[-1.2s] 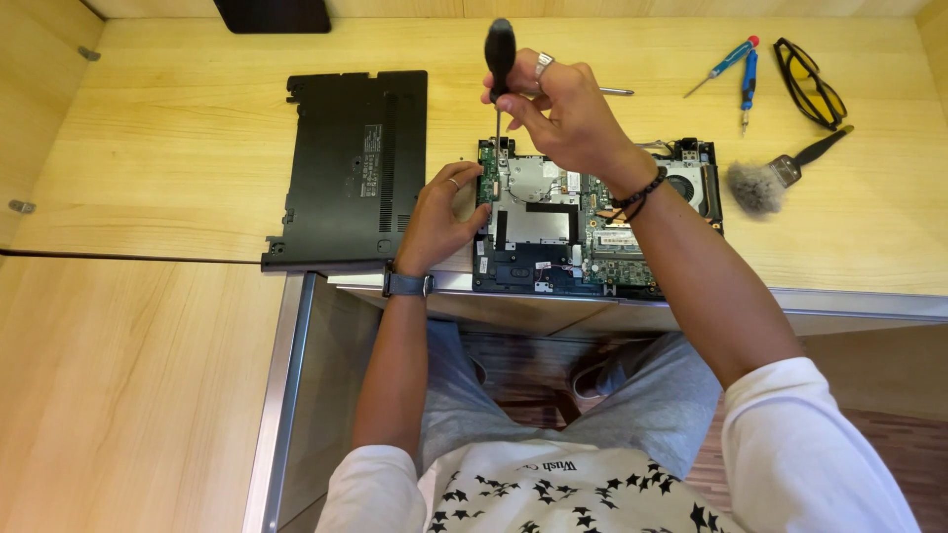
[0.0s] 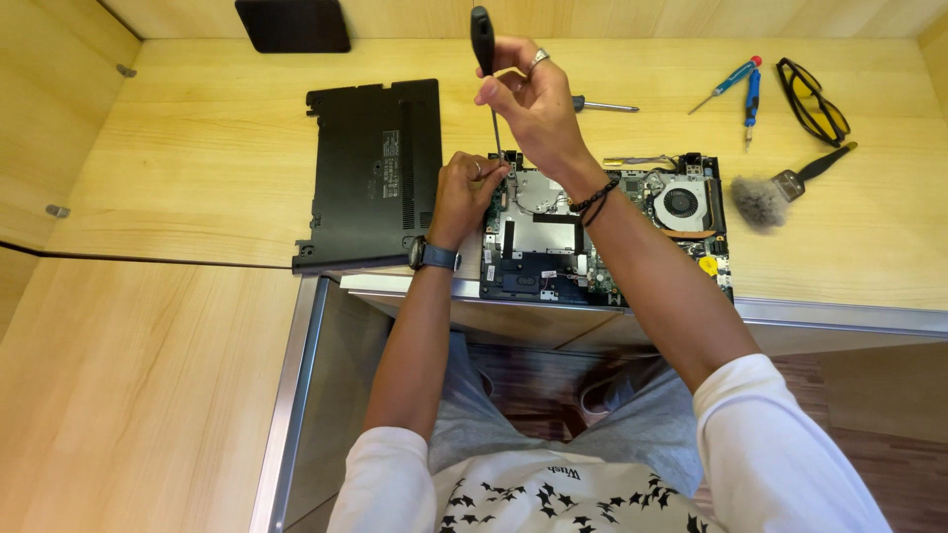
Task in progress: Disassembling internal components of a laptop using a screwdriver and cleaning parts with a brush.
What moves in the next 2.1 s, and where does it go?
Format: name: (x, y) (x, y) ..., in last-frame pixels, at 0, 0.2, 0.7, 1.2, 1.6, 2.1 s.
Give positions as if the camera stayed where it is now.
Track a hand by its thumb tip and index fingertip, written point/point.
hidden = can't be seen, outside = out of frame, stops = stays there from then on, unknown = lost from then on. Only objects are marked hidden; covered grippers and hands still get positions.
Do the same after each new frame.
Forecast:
black-handled screwdriver: (489, 80) (497, 85) (506, 80) (504, 70) (522, 93) (512, 84)
right hand: (479, 82)/(480, 49) (479, 70)/(486, 75) (502, 67)/(510, 77) (491, 64)/(495, 63) (470, 42)/(511, 18) (492, 34)/(520, 29)

